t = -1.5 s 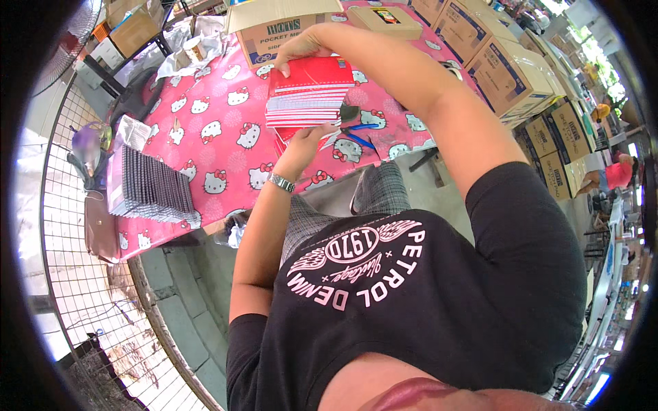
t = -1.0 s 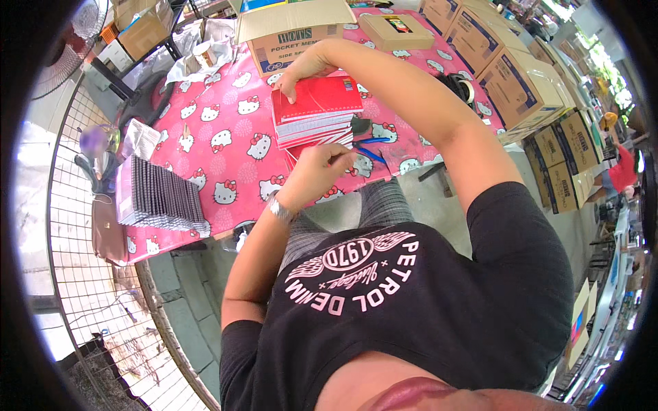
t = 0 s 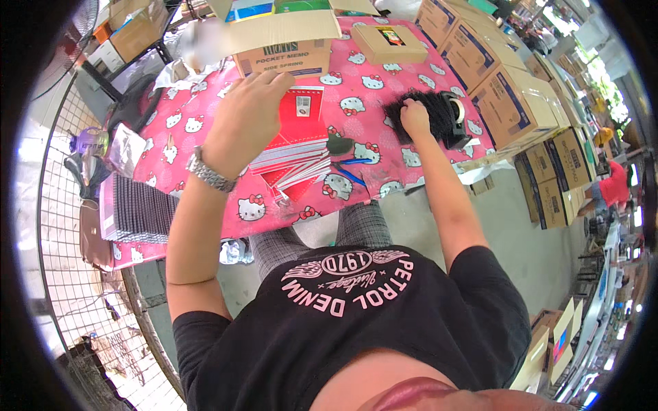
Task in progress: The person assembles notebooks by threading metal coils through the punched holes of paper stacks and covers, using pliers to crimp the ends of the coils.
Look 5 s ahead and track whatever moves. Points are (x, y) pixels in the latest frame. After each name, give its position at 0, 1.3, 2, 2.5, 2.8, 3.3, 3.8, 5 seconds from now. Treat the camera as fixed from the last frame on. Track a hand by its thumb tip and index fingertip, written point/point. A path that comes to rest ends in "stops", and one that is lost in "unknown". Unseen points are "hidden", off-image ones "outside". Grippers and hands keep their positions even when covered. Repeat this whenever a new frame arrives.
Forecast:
blue-handled pliers: (347, 167) (347, 167) (347, 167) (347, 167) (347, 167) (347, 167) (347, 167) (369, 150)
dark green rubber pad: (340, 145) (340, 145) (325, 141) (339, 75) (334, 82) (313, 71) (301, 69) (343, 134)
red pocket notebook: (293, 106) (286, 122) (289, 125) (297, 117) (297, 121) (292, 120) (286, 115) (280, 99)
black metal coil: hidden (334, 91) (332, 107) (367, 107) (347, 105) (332, 99) (314, 93) (289, 76)
left hand: (285, 96)/(293, 84) (310, 99)/(300, 89) (304, 103)/(290, 95) (315, 108)/(292, 91) (314, 112)/(292, 91) (308, 106)/(289, 86) (280, 100)/(274, 82) (262, 93)/(259, 93)
right hand: (406, 106)/(405, 104) (336, 99)/(325, 85) (320, 144)/(341, 133) (374, 58)/(325, 66) (353, 71)/(318, 76) (356, 63)/(312, 62) (313, 63)/(291, 60) (361, 150)/(366, 140)

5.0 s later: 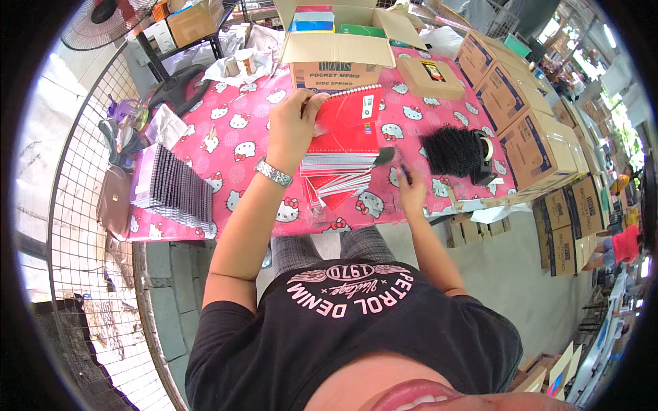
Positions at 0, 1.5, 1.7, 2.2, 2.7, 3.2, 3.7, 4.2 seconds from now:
blue-handled pliers: (405, 173) (386, 189) stops
dark green rubber pad: (385, 156) (385, 156) (385, 156) (385, 156) (385, 156) (385, 156) (400, 107) (388, 105)
red pocket notebook: (347, 109) (257, 196) (259, 187) hidden hidden hidden hidden hidden
red pocket notebook: (344, 139) (344, 139) (344, 139) (348, 127) (351, 128) (358, 126) stops
black metal coil: (350, 91) (244, 192) hidden hidden hidden hidden hidden hidden
black metal coil: hidden hidden hidden (398, 119) (390, 123) (412, 135) (397, 130) (388, 124)
left hand: (324, 102)/(319, 102) (251, 188)/(243, 180) (332, 154)/(333, 140) (353, 120)/(350, 111) (369, 123)/(365, 111) (377, 125)/(371, 116) (367, 131)/(351, 113) (369, 131)/(352, 107)
right hand: (396, 173)/(402, 165) (389, 171)/(398, 165) (408, 162)/(412, 153) (397, 125)/(394, 111) (392, 134)/(388, 114) (386, 128)/(392, 121) (404, 111)/(376, 96) (406, 111)/(375, 94)

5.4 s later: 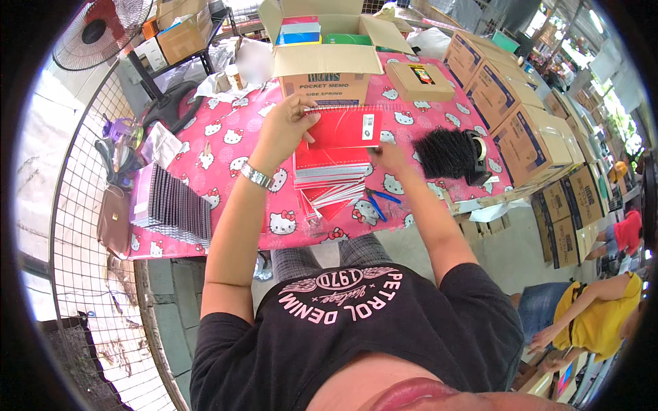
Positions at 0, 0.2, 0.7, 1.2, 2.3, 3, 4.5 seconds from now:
blue-handled pliers: (377, 198) (367, 198) (327, 162) (344, 157) (375, 203) stops
red pocket notebook: (342, 128) (332, 127) (341, 124) (294, 107) hidden hidden hidden
red pocket notebook: (332, 157) (332, 157) (332, 157) (332, 157) (331, 148) (336, 142) (339, 144)
black metal coil: (352, 107) (336, 110) (340, 113) (295, 108) hidden hidden hidden
black metal coil: hidden hidden hidden hidden hidden (412, 130) (376, 134)
left hand: (314, 117)/(311, 113) (307, 123)/(303, 121) (308, 130)/(307, 122) (263, 132)/(263, 120) (331, 171)/(335, 161) (341, 135)/(334, 127) (345, 135)/(337, 127)
right hand: (364, 158)/(370, 148) (365, 203)/(375, 184) (336, 173)/(345, 135) (348, 163)/(351, 136) (418, 159)/(420, 159) (411, 140)/(410, 130) (375, 136)/(364, 127)

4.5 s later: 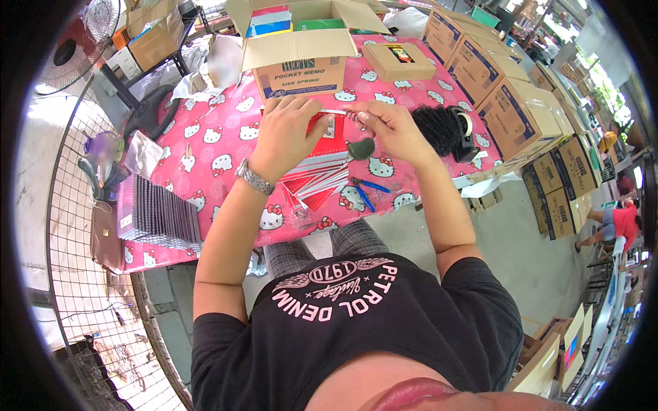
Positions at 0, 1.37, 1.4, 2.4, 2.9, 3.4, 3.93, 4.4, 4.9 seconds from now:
blue-handled pliers: (364, 188) (364, 188) (364, 188) (364, 188) (364, 188) (357, 147) (306, 149) (359, 189) (367, 186)
dark green rubber pad: (361, 148) (351, 106) (348, 107) (324, 96) (345, 151) stops
red pocket notebook: (320, 129) (324, 132) (324, 132) (317, 128) (323, 111) (313, 114) (283, 91) (228, 213) (256, 217)
black metal coil: (360, 116) (361, 122) (361, 121) (327, 110) (327, 92) (315, 94) (301, 82) (213, 212) hidden
left hand: (327, 119)/(318, 111) (336, 129)/(320, 111) (337, 130)/(320, 111) (309, 117)/(299, 101) (290, 107)/(288, 105) (289, 113)/(289, 110) (272, 118)/(272, 104) (219, 215)/(216, 218) (292, 159)/(291, 149)
right hand: (359, 118)/(347, 110) (368, 93)/(340, 100) (371, 91)/(340, 98) (338, 94)/(318, 86) (345, 162)/(350, 149) (354, 159)/(364, 132) (314, 139)/(305, 137) (364, 180)/(370, 170) (404, 138)/(400, 132)

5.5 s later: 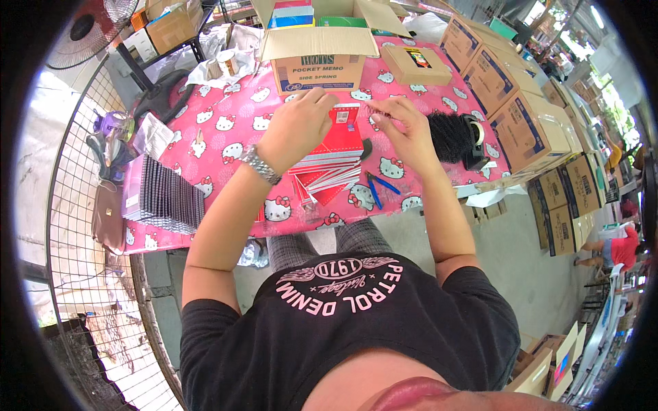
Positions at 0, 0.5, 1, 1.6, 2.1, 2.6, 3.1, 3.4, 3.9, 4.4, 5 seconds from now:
blue-handled pliers: (376, 185) (376, 185) (376, 185) (376, 185) (376, 185) (376, 185) (376, 185) (376, 185) (376, 185) (376, 185) (405, 151)
dark green rubber pad: (366, 148) (366, 148) (366, 148) (388, 87) (383, 101) (380, 100) (384, 90) (358, 95) (355, 93) (379, 144) (384, 146)
red pocket notebook: (331, 123) (335, 125) (331, 126) (338, 129) (345, 131) (349, 129) (341, 125) (338, 124) (345, 122) (344, 109) (334, 114)
black metal coil: (382, 113) (372, 111) (371, 113) (395, 115) (379, 123) (376, 122) (363, 112) (350, 110) (346, 106) (340, 91) (330, 101)
left hand: (328, 116)/(334, 105) (348, 113)/(340, 104) (354, 120)/(351, 108) (349, 122)/(330, 105) (352, 126)/(335, 107) (349, 124)/(335, 105) (330, 115)/(324, 102) (315, 113)/(313, 99) (321, 111)/(315, 103) (309, 102)/(306, 100) (310, 108)/(305, 103)
right hand: (378, 119)/(371, 103) (372, 115)/(363, 106) (371, 113)/(365, 97) (385, 97)/(361, 88) (381, 101)/(355, 89) (370, 101)/(344, 96) (377, 81)/(341, 81) (351, 84)/(328, 82) (345, 89)/(322, 88) (363, 158)/(377, 143) (391, 158)/(406, 137)

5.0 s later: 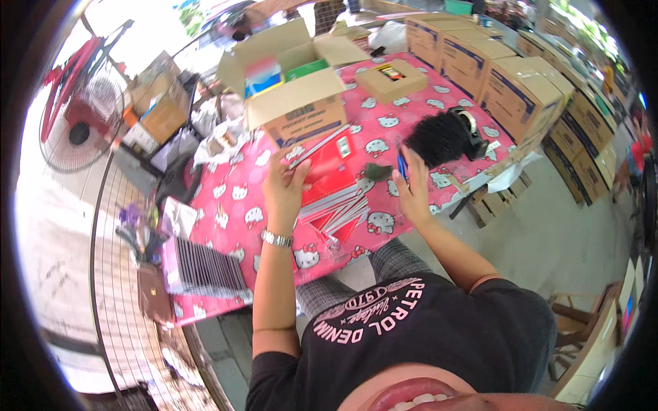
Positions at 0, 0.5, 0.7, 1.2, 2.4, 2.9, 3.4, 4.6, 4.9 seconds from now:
blue-handled pliers: (403, 167) (331, 185) (324, 196) (396, 215) (398, 209) stops
dark green rubber pad: (377, 172) (377, 172) (377, 172) (377, 172) (377, 172) hidden hidden (345, 137) (366, 137)
red pocket notebook: (324, 158) (325, 152) (304, 145) (281, 252) (300, 255) stops
red pocket notebook: hidden hidden (322, 176) (322, 176) (330, 168) (335, 171) (337, 170) (320, 178) (336, 174)
black metal coil: hidden hidden hidden hidden (367, 141) (363, 146) (366, 146) (359, 168) (379, 160)
left hand: (303, 159)/(298, 156) (302, 173)/(297, 164) (288, 178)/(284, 166) (280, 229)/(277, 224) (331, 158)/(325, 149) (334, 157)/(326, 150) (335, 157)/(330, 149) (332, 170)/(314, 161) (346, 169)/(327, 160)
right hand: (393, 178)/(400, 154) (335, 198)/(328, 171) (332, 194)/(319, 184) (394, 207)/(394, 191) (364, 146)/(355, 136) (363, 149)/(355, 141) (360, 148)/(352, 140) (352, 137)/(343, 130) (363, 146)/(343, 141)

